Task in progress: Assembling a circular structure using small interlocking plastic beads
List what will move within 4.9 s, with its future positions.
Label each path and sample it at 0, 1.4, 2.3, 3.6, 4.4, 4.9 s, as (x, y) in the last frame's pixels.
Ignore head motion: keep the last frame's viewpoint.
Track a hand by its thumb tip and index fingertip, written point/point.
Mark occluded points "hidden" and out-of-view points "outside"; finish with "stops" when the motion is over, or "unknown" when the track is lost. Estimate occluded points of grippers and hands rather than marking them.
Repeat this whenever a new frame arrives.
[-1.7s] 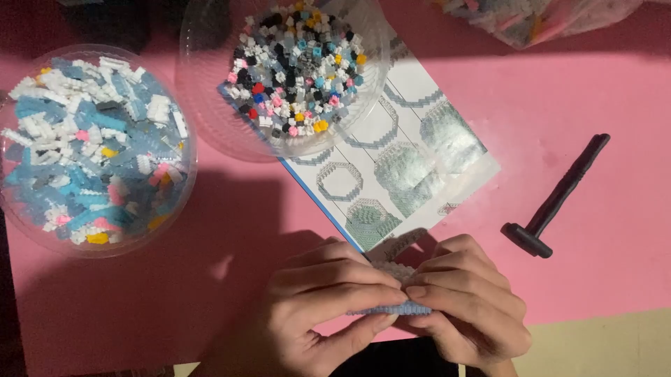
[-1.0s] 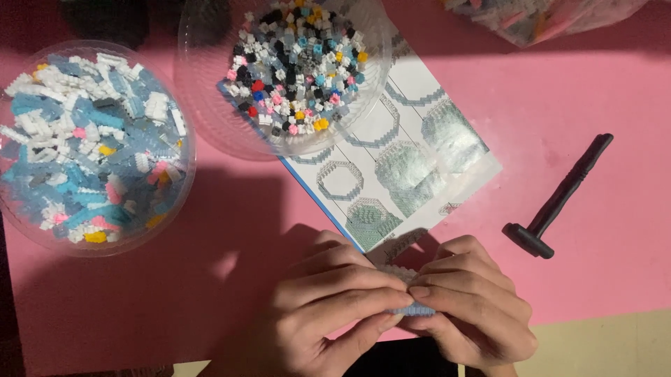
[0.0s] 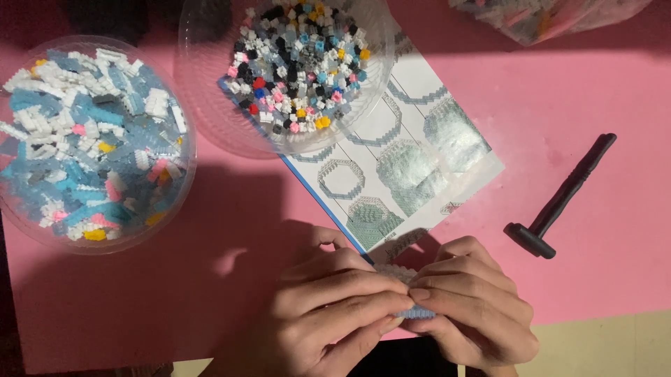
blue and white bead ring: (407, 297) (395, 299) (384, 311) (382, 315) (385, 308) (377, 306)
left hand: (403, 305)/(412, 299) (377, 311)/(383, 290) (382, 328)/(384, 316) (377, 327)/(376, 314) (367, 327)/(375, 307) (363, 307)/(371, 305)
right hand: (408, 324)/(415, 290) (410, 338)/(420, 289) (373, 337)/(391, 313) (391, 346)/(387, 317) (414, 334)/(421, 308) (399, 327)/(403, 310)

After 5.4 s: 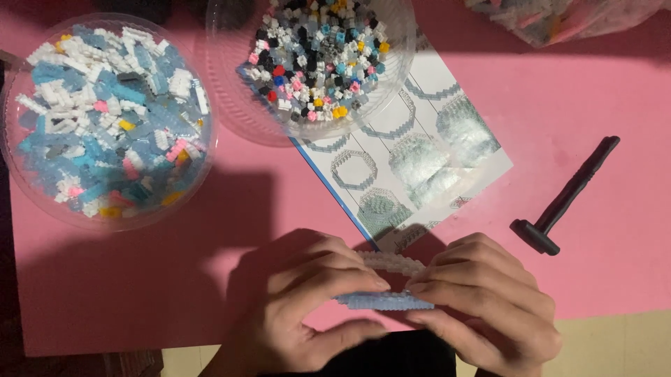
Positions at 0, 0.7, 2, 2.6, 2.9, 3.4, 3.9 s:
left hand: (395, 327)/(382, 282) (401, 306)/(392, 291) (409, 306)/(405, 288) (406, 302)/(402, 283) (404, 301)/(402, 281) (402, 298)/(403, 278) (391, 294)/(394, 282)
right hand: (408, 316)/(417, 286) (399, 310)/(407, 283) (440, 310)/(430, 289) (433, 306)/(429, 282) (436, 302)/(428, 282) (406, 308)/(413, 282) (401, 311)/(403, 289)

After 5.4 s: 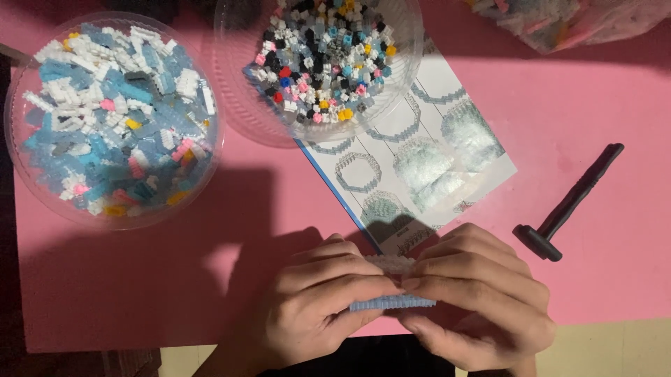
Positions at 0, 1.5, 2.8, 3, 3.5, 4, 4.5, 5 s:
blue and white bead ring: (392, 290) (378, 286) (394, 284) (397, 287) (415, 303) (418, 306) (424, 311) (432, 322)
left hand: (399, 298)/(399, 282) (387, 302)/(382, 279) (390, 299)/(383, 283) (403, 303)/(392, 289) (426, 325)/(424, 312) (408, 314)/(421, 318) (424, 315)/(432, 321) (464, 345)/(464, 332)
right hand: (402, 318)/(408, 281) (387, 304)/(390, 288) (413, 308)/(422, 283) (434, 304)/(430, 280) (437, 321)/(437, 292) (456, 325)/(453, 298) (448, 335)/(443, 308) (460, 341)/(454, 311)

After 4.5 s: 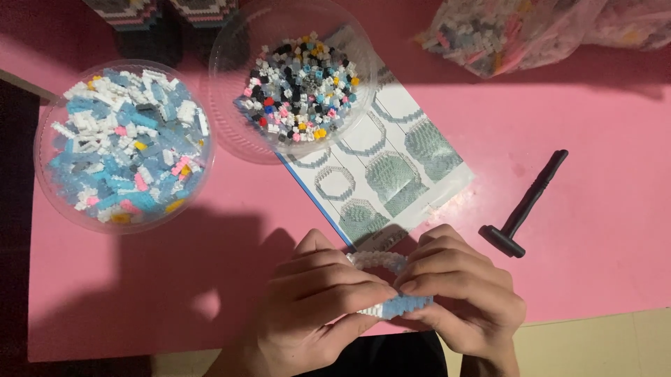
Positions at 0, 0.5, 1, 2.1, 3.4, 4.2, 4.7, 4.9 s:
blue and white bead ring: (386, 290) (393, 298) (399, 294) (387, 287) (376, 283) stops
left hand: (387, 295)/(389, 294) (418, 313)/(411, 295) (399, 313)/(391, 284) (383, 291)/(390, 291) (374, 294)/(378, 289) (370, 288)/(375, 284) (376, 298)/(384, 289) (380, 294)/(385, 291)
right hand: (407, 309)/(405, 289) (420, 317)/(417, 293) (433, 319)/(428, 295) (403, 306)/(412, 297) (386, 311)/(393, 291) (378, 304)/(388, 291) (388, 305)/(398, 292) (391, 305)/(398, 297)

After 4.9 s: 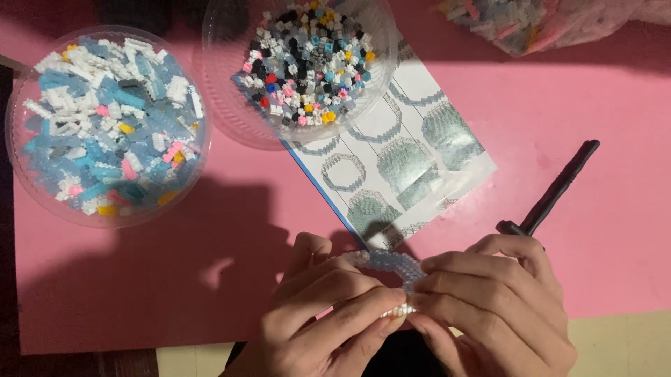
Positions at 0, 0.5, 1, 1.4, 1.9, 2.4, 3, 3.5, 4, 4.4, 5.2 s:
blue and white bead ring: (388, 286) (395, 288) (396, 289) (396, 291) (399, 292) (405, 290) (403, 288) (409, 281) (398, 285) (400, 283) (401, 279)
left hand: (397, 302)/(402, 297) (388, 308)/(395, 289) (388, 301)/(398, 293) (398, 309)/(401, 302) (405, 314)/(398, 300) (395, 298)/(391, 293) (398, 290)/(398, 286) (386, 284)/(392, 274) (405, 292)/(399, 284) (394, 289)/(389, 283) (373, 281)/(387, 281)
right hand: (409, 313)/(415, 302) (410, 313)/(422, 289) (421, 311)/(424, 287) (413, 319)/(418, 294) (418, 320)/(420, 289) (430, 308)/(438, 281) (412, 313)/(412, 289) (440, 305)/(434, 282) (415, 314)/(417, 290) (414, 301)/(416, 278) (428, 284)/(428, 268)

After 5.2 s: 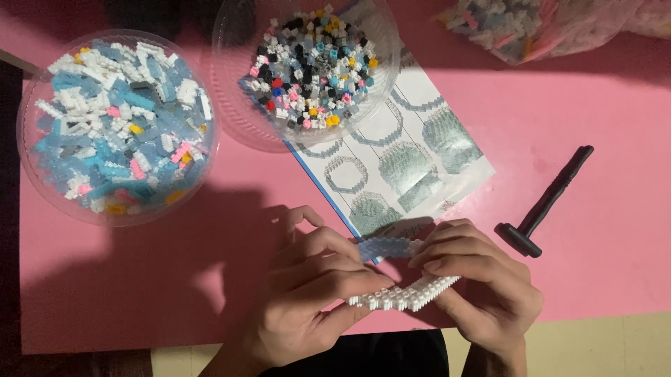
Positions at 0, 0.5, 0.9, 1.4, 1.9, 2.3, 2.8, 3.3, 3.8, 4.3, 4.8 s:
blue and white bead ring: (402, 280) (394, 281) (393, 279) (391, 281) (399, 289) (404, 287) (404, 293) (404, 295) (406, 298) (371, 307) (379, 247)
left hand: (373, 282)/(388, 281) (388, 285)/(388, 281) (393, 287)/(392, 282) (403, 291)/(394, 279) (436, 299)/(419, 287) (408, 306)/(407, 289) (421, 316)/(409, 298) (418, 320)/(411, 297) (406, 317)/(402, 293) (302, 289)/(362, 268) (317, 227)/(361, 192)
right hand: (428, 285)/(428, 270) (416, 300)/(420, 279) (420, 291)/(424, 269) (417, 286)/(422, 273) (425, 298)/(428, 278) (435, 288)/(439, 273) (423, 298)/(419, 285) (425, 312)/(421, 288) (421, 311)/(418, 287) (403, 326)/(393, 298) (428, 274)/(411, 249)

